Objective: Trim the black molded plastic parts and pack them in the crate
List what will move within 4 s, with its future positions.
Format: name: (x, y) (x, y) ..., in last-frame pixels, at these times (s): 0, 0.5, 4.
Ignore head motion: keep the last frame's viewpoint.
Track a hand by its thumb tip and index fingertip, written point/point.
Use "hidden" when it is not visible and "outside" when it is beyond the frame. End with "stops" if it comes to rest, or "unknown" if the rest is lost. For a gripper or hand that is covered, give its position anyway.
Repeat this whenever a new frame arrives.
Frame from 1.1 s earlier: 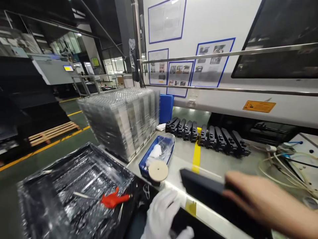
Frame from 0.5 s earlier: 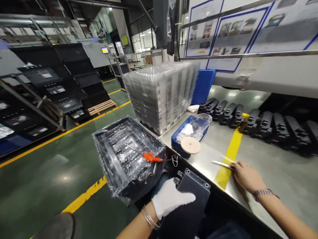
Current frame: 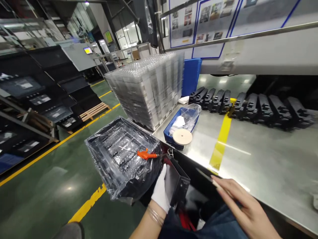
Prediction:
black molded plastic housing: (175, 185) (170, 182) (182, 216)
slim metal trimming knife: (210, 179) (217, 190) (207, 196)
left hand: (167, 163)/(178, 163) (161, 162)/(172, 161) (174, 180)/(193, 194)
right hand: (219, 191)/(211, 180) (226, 203)/(215, 194) (220, 210)/(208, 201)

